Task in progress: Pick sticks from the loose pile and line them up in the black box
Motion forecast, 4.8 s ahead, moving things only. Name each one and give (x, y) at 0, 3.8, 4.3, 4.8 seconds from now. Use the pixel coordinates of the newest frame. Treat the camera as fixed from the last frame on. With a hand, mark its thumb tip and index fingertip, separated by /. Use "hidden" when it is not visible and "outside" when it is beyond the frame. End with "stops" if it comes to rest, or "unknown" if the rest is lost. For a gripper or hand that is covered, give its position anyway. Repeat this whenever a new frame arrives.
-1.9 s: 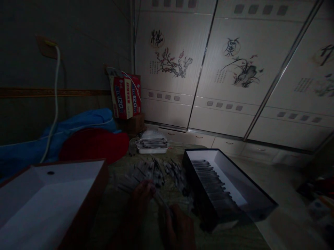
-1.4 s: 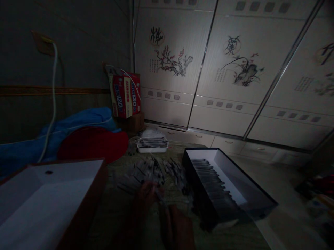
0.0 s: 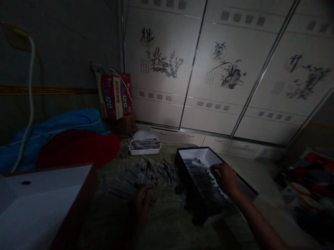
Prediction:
right hand: (212, 171)/(210, 170) (206, 179)/(210, 185) (206, 179)/(206, 179) (205, 178)/(204, 175)

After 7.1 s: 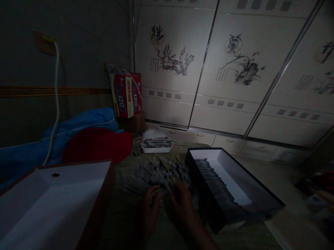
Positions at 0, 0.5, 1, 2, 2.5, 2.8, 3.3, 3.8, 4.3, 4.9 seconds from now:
clear plastic pen-like stick: hidden (151, 186) (151, 185) (155, 193) (168, 203) (159, 193) (158, 191) (164, 195) (168, 197) (168, 198)
left hand: (160, 192)/(160, 188) (158, 188)/(156, 193) (158, 188)/(155, 189) (155, 197)/(153, 189) (174, 206)/(172, 205) (153, 194)/(152, 188) (156, 192)/(154, 190) (163, 193)/(162, 192) (166, 194)/(165, 194) (166, 194)/(165, 194)
right hand: (173, 192)/(171, 190) (177, 183)/(173, 182) unknown

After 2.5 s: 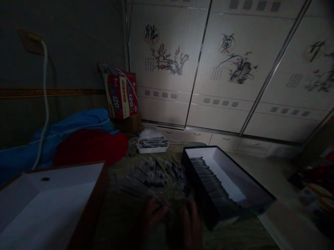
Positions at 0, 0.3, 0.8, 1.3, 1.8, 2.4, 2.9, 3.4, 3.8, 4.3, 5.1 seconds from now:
clear plastic pen-like stick: (162, 203) (154, 193) (153, 192) (158, 195) (162, 197) (163, 198) (165, 200) (164, 199) (164, 199) (164, 201) (192, 183)
left hand: (168, 206)/(167, 205) (148, 195)/(147, 189) (151, 192)/(148, 191) (157, 193)/(156, 192) (161, 194)/(160, 194) (161, 194)/(160, 194) (164, 197)/(162, 196) (162, 196)/(161, 196) (162, 196)/(161, 196) (161, 196)/(160, 196) (169, 203)/(171, 200)
right hand: (179, 214)/(180, 206) (176, 195)/(173, 197) (170, 187)/(164, 184) (175, 197)/(173, 196) (173, 204)/(171, 200) (172, 203)/(171, 200) (173, 203)/(172, 212) (168, 211)/(169, 208) (168, 214)/(171, 204) (172, 206)/(168, 210) (188, 201)/(185, 195)

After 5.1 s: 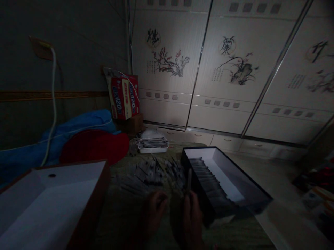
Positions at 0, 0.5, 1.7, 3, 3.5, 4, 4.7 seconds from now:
clear plastic pen-like stick: (189, 182) (200, 182) (159, 199) (158, 197) (210, 169) (212, 182) hidden
right hand: (186, 199)/(182, 193) (196, 197)/(191, 193) (165, 209)/(162, 212) (164, 203)/(162, 216) (217, 175)/(213, 172) (224, 193)/(220, 197) (180, 202)/(174, 201)

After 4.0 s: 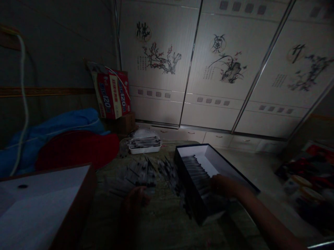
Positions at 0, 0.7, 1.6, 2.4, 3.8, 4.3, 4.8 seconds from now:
left hand: (143, 188)/(147, 189) (138, 189)/(140, 188) (131, 188)/(135, 189) (141, 188)/(143, 190) (135, 189)/(132, 189) (142, 191)/(140, 189) unknown
right hand: (216, 189)/(212, 193) (172, 203)/(166, 203) (143, 181)/(146, 174) (155, 193)/(153, 198) (171, 195)/(171, 201) (165, 199)/(162, 202) (169, 211)/(169, 213)

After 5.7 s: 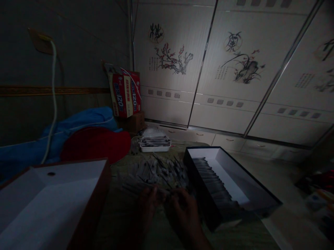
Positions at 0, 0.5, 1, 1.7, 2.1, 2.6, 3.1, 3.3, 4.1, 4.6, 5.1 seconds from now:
clear plastic pen-like stick: (159, 191) (160, 191) (162, 192) (163, 193) (163, 192) (162, 193) (162, 193) (164, 194) (178, 183) (178, 187) (160, 193)
left hand: (159, 187)/(158, 188) (159, 188)/(158, 189) (160, 189)/(159, 189) (159, 189)/(160, 190) (160, 188)/(160, 190) (159, 188)/(160, 189) (160, 189)/(160, 190) (160, 188)/(161, 190) (154, 178)/(161, 174) (156, 175)/(158, 174) (149, 182)/(151, 182)
right hand: (173, 198)/(170, 197) (172, 197)/(170, 196) (175, 196)/(171, 202) (174, 197)/(170, 204) (174, 196)/(169, 202) (172, 199)/(169, 200) (173, 197)/(169, 203) (173, 197)/(168, 205) (180, 197)/(177, 189) (178, 196)/(175, 189) (168, 203)/(165, 207)

